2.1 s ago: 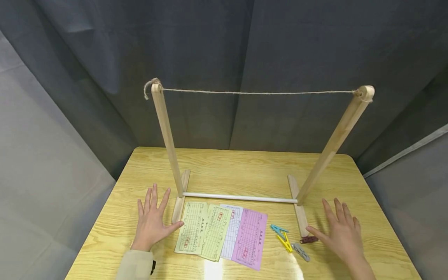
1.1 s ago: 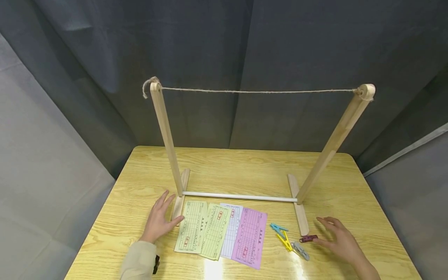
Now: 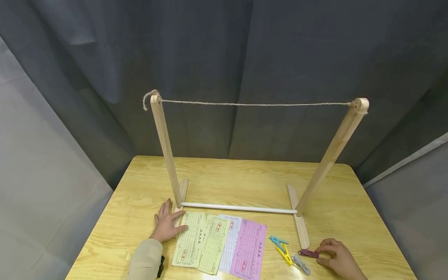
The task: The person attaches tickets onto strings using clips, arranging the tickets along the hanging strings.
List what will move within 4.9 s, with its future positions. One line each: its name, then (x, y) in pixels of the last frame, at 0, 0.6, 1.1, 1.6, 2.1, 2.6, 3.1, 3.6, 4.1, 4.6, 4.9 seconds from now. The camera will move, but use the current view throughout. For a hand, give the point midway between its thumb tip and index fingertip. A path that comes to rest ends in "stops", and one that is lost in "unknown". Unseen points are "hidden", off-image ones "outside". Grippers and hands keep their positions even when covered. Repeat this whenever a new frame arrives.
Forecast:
pale yellow paper ticket: (189, 240) (189, 240) (188, 238) (188, 237) (189, 233) (191, 229) (195, 219) (198, 212) (204, 207) stops
dark purple clothespin: (309, 254) (308, 253) (309, 251) (309, 249) (308, 243) (307, 234) (304, 222) (303, 214) (301, 209) (303, 204) (300, 205)
left hand: (194, 216) (194, 219) (192, 222) (189, 220) (188, 217) (190, 215) (192, 211) (195, 206) (200, 203) stops
right hand: (319, 253) (317, 255) (317, 253) (317, 247) (316, 239) (315, 231) (313, 220) (311, 212) (308, 206) (305, 203) (301, 205)

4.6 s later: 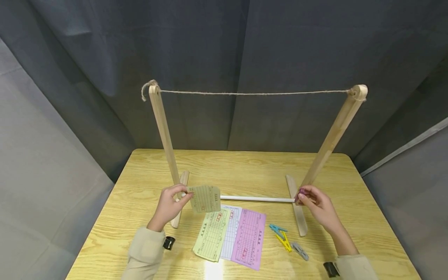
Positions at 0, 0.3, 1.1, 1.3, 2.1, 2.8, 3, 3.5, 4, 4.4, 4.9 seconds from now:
pale yellow paper ticket: (205, 198) (205, 197) (202, 191) (201, 189) (199, 181) (197, 177) (197, 175) (191, 162) (189, 153) (187, 145) (184, 136)
dark purple clothespin: (302, 193) (299, 194) (299, 188) (300, 189) (294, 194) (291, 197) (291, 197) (290, 194) (290, 191) (293, 191) (288, 188)
left hand: (201, 193) (201, 191) (196, 181) (194, 179) (191, 171) (190, 167) (189, 164) (182, 153) (181, 143) (178, 135) (175, 126)
right hand: (304, 192) (300, 195) (301, 189) (301, 190) (299, 192) (294, 196) (293, 196) (293, 196) (293, 190) (295, 184) (291, 186)

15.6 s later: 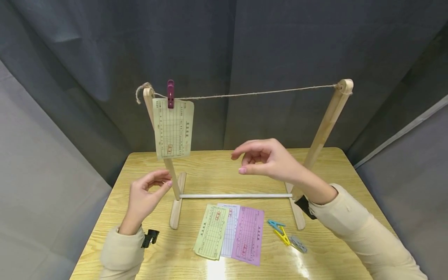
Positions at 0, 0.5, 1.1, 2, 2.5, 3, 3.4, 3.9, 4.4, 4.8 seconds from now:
left hand: (179, 177) (191, 185) (198, 190) (207, 200) (209, 205) (210, 207) (212, 206) (214, 206) stops
right hand: (242, 163) (256, 180) (266, 193) (277, 212) (281, 219) (282, 225) (281, 225) stops

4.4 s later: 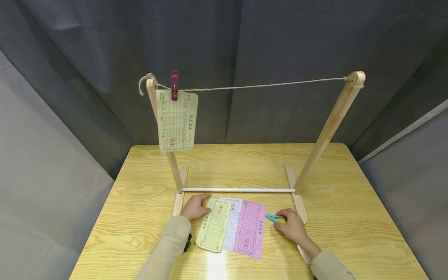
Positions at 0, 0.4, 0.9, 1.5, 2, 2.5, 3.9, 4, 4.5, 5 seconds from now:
pale yellow paper ticket: (214, 225) (213, 226) (213, 227) (213, 226) (214, 225) (214, 223) (213, 216) (213, 216) (214, 212) (214, 209)
light blue clothespin: (274, 218) (275, 218) (276, 216) (276, 214) (280, 213) (279, 212) (285, 211) (285, 211) (287, 210) (287, 207)
right hand: (281, 217) (281, 217) (282, 216) (281, 212) (285, 211) (285, 210) (291, 203) stops

